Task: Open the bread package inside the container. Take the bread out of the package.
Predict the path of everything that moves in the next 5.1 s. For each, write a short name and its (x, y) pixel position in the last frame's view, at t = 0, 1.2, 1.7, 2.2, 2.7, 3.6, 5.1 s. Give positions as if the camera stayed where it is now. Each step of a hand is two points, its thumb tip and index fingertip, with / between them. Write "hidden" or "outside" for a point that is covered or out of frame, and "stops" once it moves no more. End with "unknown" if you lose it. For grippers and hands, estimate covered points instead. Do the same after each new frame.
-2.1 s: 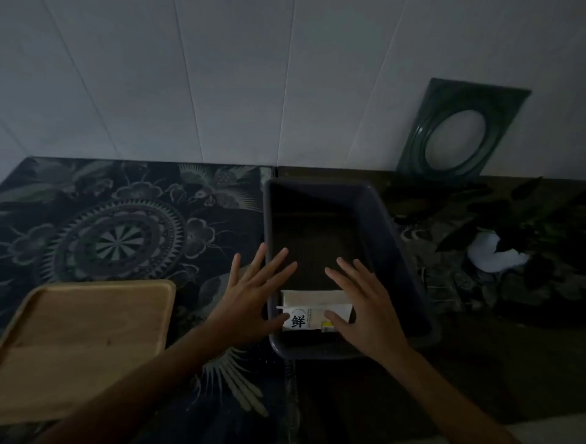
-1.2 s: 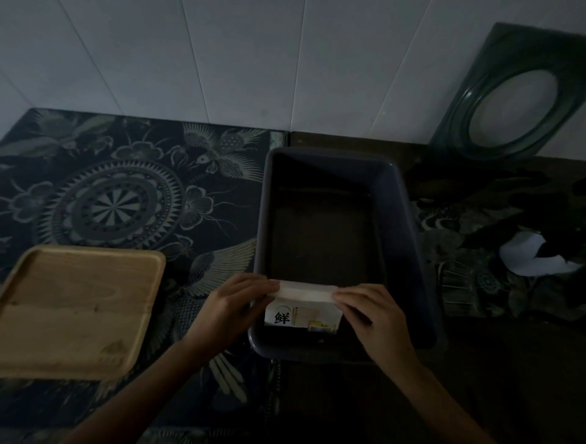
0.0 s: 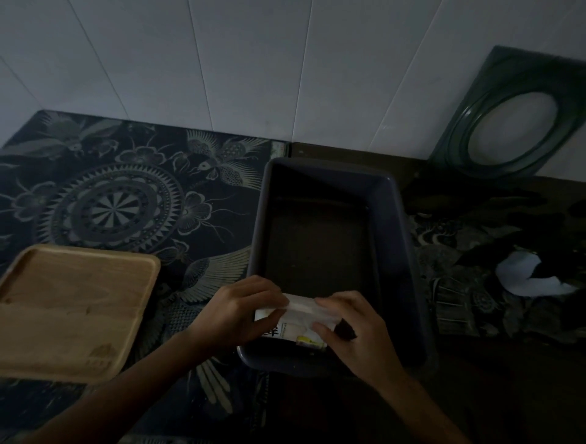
white paper bread bag: (299, 322) (294, 306) (299, 310) (296, 303) (288, 296) (288, 308) (289, 326)
sliced brown bread: hidden (293, 319) (293, 319) (293, 319) hidden hidden (296, 290)
left hand: (281, 310)/(285, 302) (282, 265)/(293, 276) (290, 255)/(303, 261) (289, 253)/(304, 257) (286, 257)/(292, 257) (282, 258)/(281, 233) (282, 259)/(286, 244)
right hand: (316, 323)/(317, 300) (305, 339)/(301, 335) (308, 415)/(309, 396) (308, 358)/(299, 347) (274, 315)/(279, 294) (280, 319)/(288, 282) (284, 302)/(294, 245)

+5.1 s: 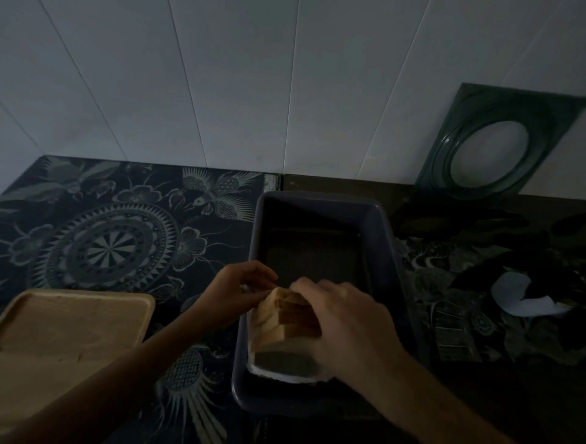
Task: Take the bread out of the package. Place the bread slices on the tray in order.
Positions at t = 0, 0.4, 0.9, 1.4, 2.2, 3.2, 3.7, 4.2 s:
white paper bread bag: (284, 364) (296, 344) stops
sliced brown bread: (286, 330) (313, 275) (329, 253) (249, 286) (79, 365) (85, 383) (77, 386) (78, 389)
left hand: (273, 295)/(277, 280) (278, 313)/(280, 270) (295, 264)/(293, 230) (212, 290)/(215, 262) (42, 361)/(63, 347) (50, 384)/(62, 372) (36, 386)/(51, 371) (39, 395)/(47, 383)
right hand: (274, 342)/(282, 284) (327, 291)/(324, 232) (350, 262)/(345, 215) (262, 293)/(265, 255) (82, 367)/(97, 360) (85, 381)/(90, 378) (86, 378)/(99, 370) (86, 381)/(99, 368)

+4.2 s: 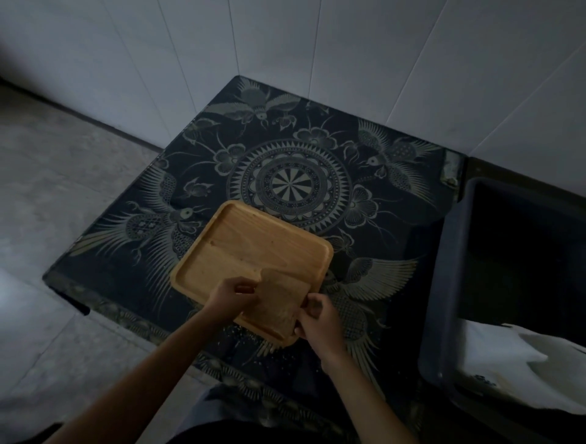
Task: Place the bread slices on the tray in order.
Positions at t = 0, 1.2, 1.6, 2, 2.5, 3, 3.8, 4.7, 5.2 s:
brown bread slice: (277, 300) (215, 265) (208, 268) (207, 269) (207, 271) (205, 269) stops
brown bread slice: hidden hidden hidden hidden hidden hidden (276, 301) (273, 274) (243, 231)
left hand: (256, 298)/(257, 289) (199, 258)/(205, 253) (190, 261)/(197, 256) (188, 262)/(192, 258) (189, 262)/(193, 258) (195, 253)/(198, 247) (262, 289)/(262, 276) (255, 260)/(259, 249) (228, 220)/(230, 213)
right hand: (293, 304)/(303, 297) (230, 260)/(241, 261) (227, 269)/(238, 268) (224, 276)/(237, 272) (224, 278)/(236, 274) (235, 269)/(246, 264) (304, 300)/(307, 302) (288, 275)/(291, 274) (259, 234)/(259, 232)

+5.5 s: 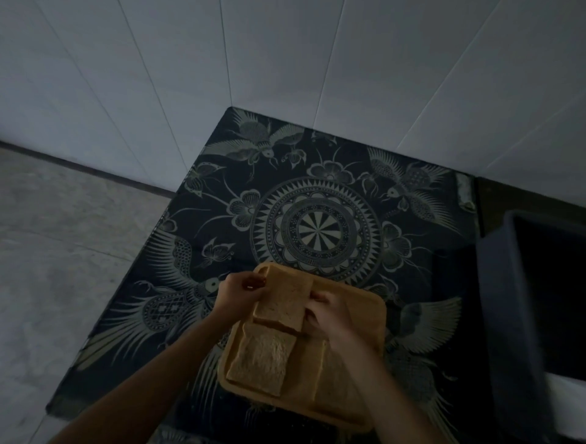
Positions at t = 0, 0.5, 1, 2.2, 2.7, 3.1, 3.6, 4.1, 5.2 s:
left hand: (267, 291)/(265, 280) (262, 290)/(264, 282) (258, 292)/(259, 284) (245, 311)/(252, 306) (245, 311)/(251, 303) (242, 316)/(251, 311) (246, 321)/(249, 307) (247, 321)/(247, 305) (322, 363)/(318, 350)
right hand: (301, 299)/(302, 296) (299, 300)/(304, 298) (298, 305)/(304, 294) (297, 326)/(299, 311) (298, 324)/(301, 308) (299, 332)/(295, 318) (297, 332)/(294, 318) (298, 332)/(298, 316) (378, 375)/(376, 362)

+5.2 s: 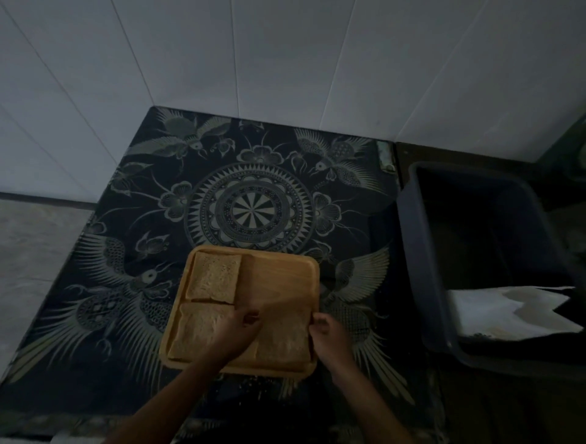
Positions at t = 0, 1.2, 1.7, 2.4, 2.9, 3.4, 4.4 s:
brown bread slice: (284, 333) (287, 310) (291, 280) stops
left hand: (260, 324)/(258, 315) (266, 301)/(273, 298) (270, 276)/(271, 271) (260, 283)/(263, 281) (256, 303)/(263, 292) (259, 310)/(262, 296) (264, 314)/(274, 296)
right hand: (312, 323)/(311, 314) (301, 305)/(309, 299) (305, 278)/(312, 269) (314, 290)/(313, 285) (303, 317)/(302, 305) (305, 314)/(304, 304) (306, 314)/(306, 301)

